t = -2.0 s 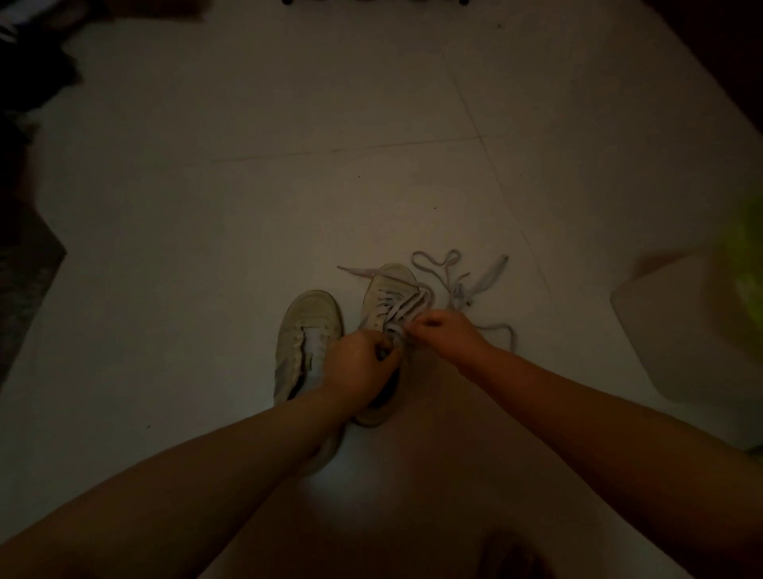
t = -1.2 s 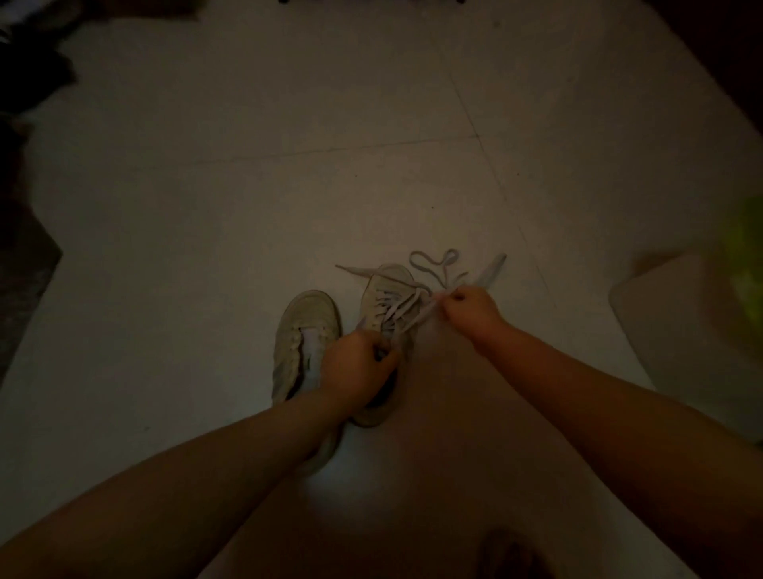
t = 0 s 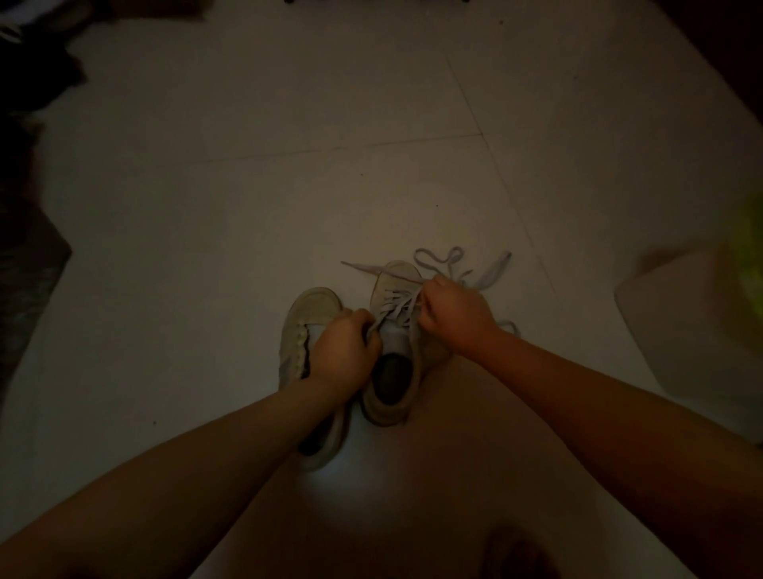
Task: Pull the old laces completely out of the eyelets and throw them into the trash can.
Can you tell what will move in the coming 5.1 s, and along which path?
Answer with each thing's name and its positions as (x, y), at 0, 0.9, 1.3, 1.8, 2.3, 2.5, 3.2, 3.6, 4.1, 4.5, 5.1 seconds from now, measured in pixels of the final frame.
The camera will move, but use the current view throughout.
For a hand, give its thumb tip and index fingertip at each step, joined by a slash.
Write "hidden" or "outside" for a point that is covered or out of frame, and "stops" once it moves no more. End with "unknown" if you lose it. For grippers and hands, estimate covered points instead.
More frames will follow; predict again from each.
gray shoelace: (401, 302) (413, 298) (403, 309) (398, 304) (397, 311) (398, 311) (402, 310) (415, 310) (406, 313) (427, 312) (430, 319)
left hand: (374, 326)/(372, 328) (399, 312)/(398, 299) (374, 282)/(377, 296) (368, 300)/(350, 274) (374, 326)/(378, 301) (365, 322)/(375, 297) (378, 326)/(380, 303) (380, 326)/(381, 305) (389, 332)/(384, 307) (379, 324)/(377, 308) (380, 333)/(390, 298)
right hand: (422, 300)/(428, 300) (425, 262)/(426, 277) (464, 325)/(467, 329) (414, 300)/(417, 297) (412, 327)/(405, 306) (421, 329)/(410, 308) (415, 322)/(424, 329) (467, 279)/(437, 307) (419, 318)/(410, 305) (500, 275)/(488, 278) (488, 286)/(506, 258)

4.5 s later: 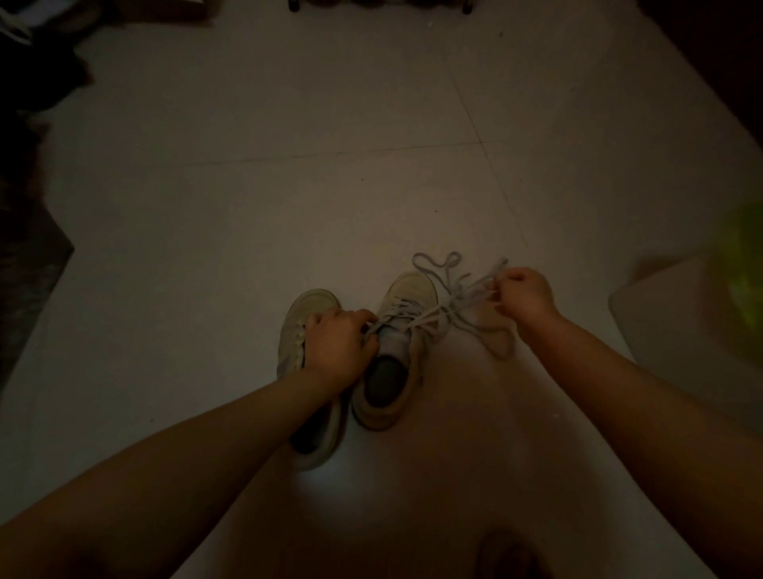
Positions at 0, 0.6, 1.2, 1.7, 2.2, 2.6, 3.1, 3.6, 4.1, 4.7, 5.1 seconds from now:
gray shoelace: (424, 315) (428, 322) (410, 319) (409, 322) (400, 318) (390, 318) (392, 320) (390, 317) (398, 314) (409, 310) (411, 313)
left hand: (377, 325)/(376, 310) (378, 335)/(389, 300) (377, 350)/(380, 334) (397, 332)/(389, 332) (377, 304)/(375, 305) (357, 290)/(358, 306) (381, 317)/(353, 337) (361, 268)/(359, 290) (400, 298)/(399, 304) (381, 339)/(384, 305) (421, 330)/(405, 333)
right hand: (497, 280)/(485, 282) (485, 290)/(503, 263) (404, 335)/(417, 295) (417, 350)/(418, 307) (411, 347)/(418, 305) (412, 343)/(427, 306) (409, 340)/(424, 305) (412, 341)/(423, 308) (388, 321)/(386, 315) (449, 268)/(424, 284) (378, 255)/(366, 243)

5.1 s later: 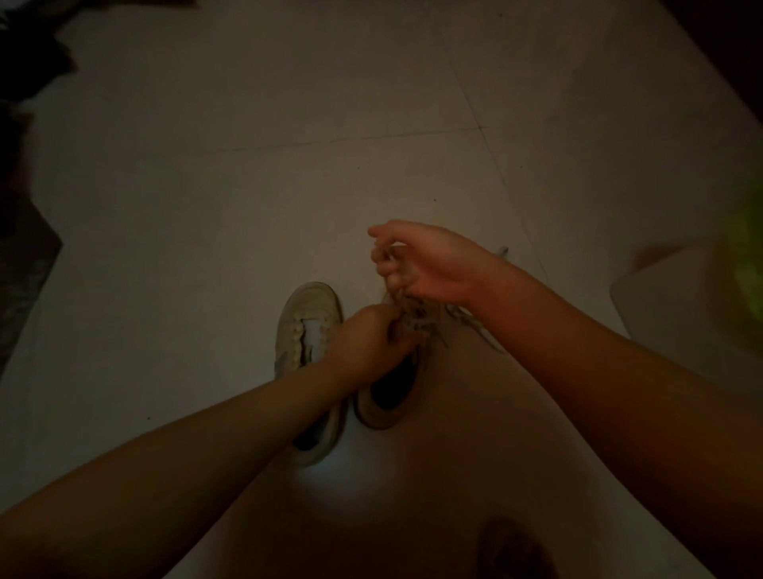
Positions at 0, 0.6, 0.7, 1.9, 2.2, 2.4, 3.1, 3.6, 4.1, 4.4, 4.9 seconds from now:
gray shoelace: (410, 306) (385, 302) (383, 303) (403, 326) (399, 320) (397, 323) (397, 314) (396, 314) (408, 300) (400, 308) (411, 299)
left hand: (420, 323)/(404, 326) (321, 237)/(340, 259) (317, 249)/(330, 266) (388, 332)/(372, 314) (374, 329)/(365, 329) (376, 331)/(364, 330) (373, 329)/(361, 336) (377, 327)/(364, 336) stops
right hand: (375, 247)/(363, 234) (417, 321)/(404, 307) (420, 317)/(406, 306) (402, 312)/(401, 315) (401, 302)/(408, 309) (394, 314)/(412, 326) (396, 298)/(398, 310) (391, 302)/(412, 323) (415, 233)/(420, 244) (392, 312)/(409, 305) (407, 245)/(410, 255)

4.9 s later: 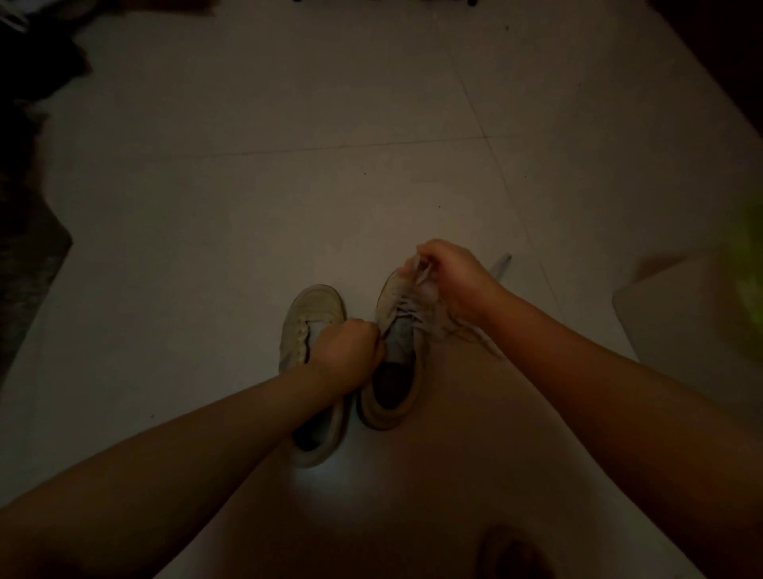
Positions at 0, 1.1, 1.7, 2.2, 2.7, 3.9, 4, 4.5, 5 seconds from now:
gray shoelace: (416, 303) (457, 312) (427, 323) (409, 301) (406, 310) (423, 305) (421, 307) stops
left hand: (383, 331)/(368, 338) (383, 343)/(366, 347) (421, 344)/(405, 339) (416, 326)/(410, 334) (373, 298)/(369, 314) (418, 341)/(402, 364) stops
right hand: (413, 250)/(416, 260) (479, 222)/(467, 229) (440, 367)/(436, 374) (428, 301)/(411, 272) (426, 332)/(426, 335) (450, 295)/(448, 299) (432, 309)/(432, 317) (458, 286)/(450, 300) (425, 335)/(421, 343)

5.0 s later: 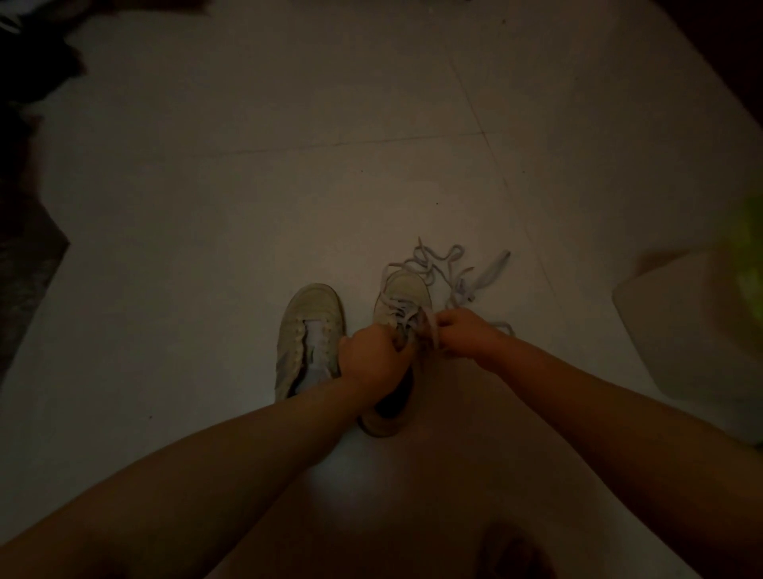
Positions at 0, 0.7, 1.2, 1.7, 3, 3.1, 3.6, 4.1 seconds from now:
gray shoelace: (417, 308) (423, 307) (415, 310) (442, 305) (414, 297) (413, 298) (398, 309) (402, 316)
left hand: (414, 337)/(403, 360) (415, 336)/(400, 356) (412, 336)/(401, 362) (411, 337)/(399, 354) (378, 331)/(375, 320) (380, 332)/(376, 325) (382, 335)/(373, 328) (389, 330)/(378, 325)
right hand: (423, 333)/(420, 341) (444, 298)/(438, 300) (427, 335)/(427, 342) (474, 282)/(466, 285) (425, 286)/(427, 300) (419, 294)/(419, 301) (403, 293)/(397, 289) (413, 318)/(402, 310)

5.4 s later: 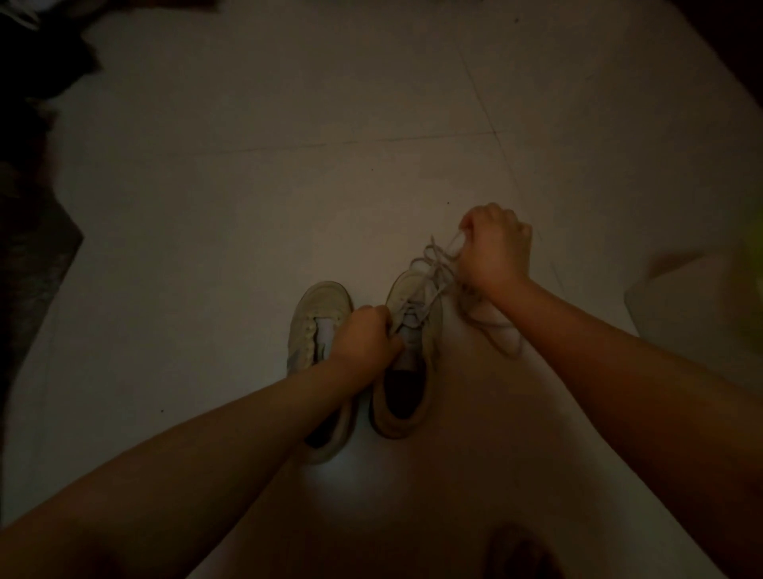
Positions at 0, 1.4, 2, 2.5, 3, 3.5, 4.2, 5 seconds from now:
left hand: (396, 332)/(385, 327) (430, 339)/(414, 355) (434, 343)/(411, 359) (426, 342)/(410, 353) stops
right hand: (475, 233)/(466, 219) (435, 323)/(436, 330) (445, 311)/(455, 328) (440, 290)/(446, 293) (460, 278)/(456, 284) (434, 324)/(433, 331) (430, 317)/(430, 329) (475, 303)/(468, 308)

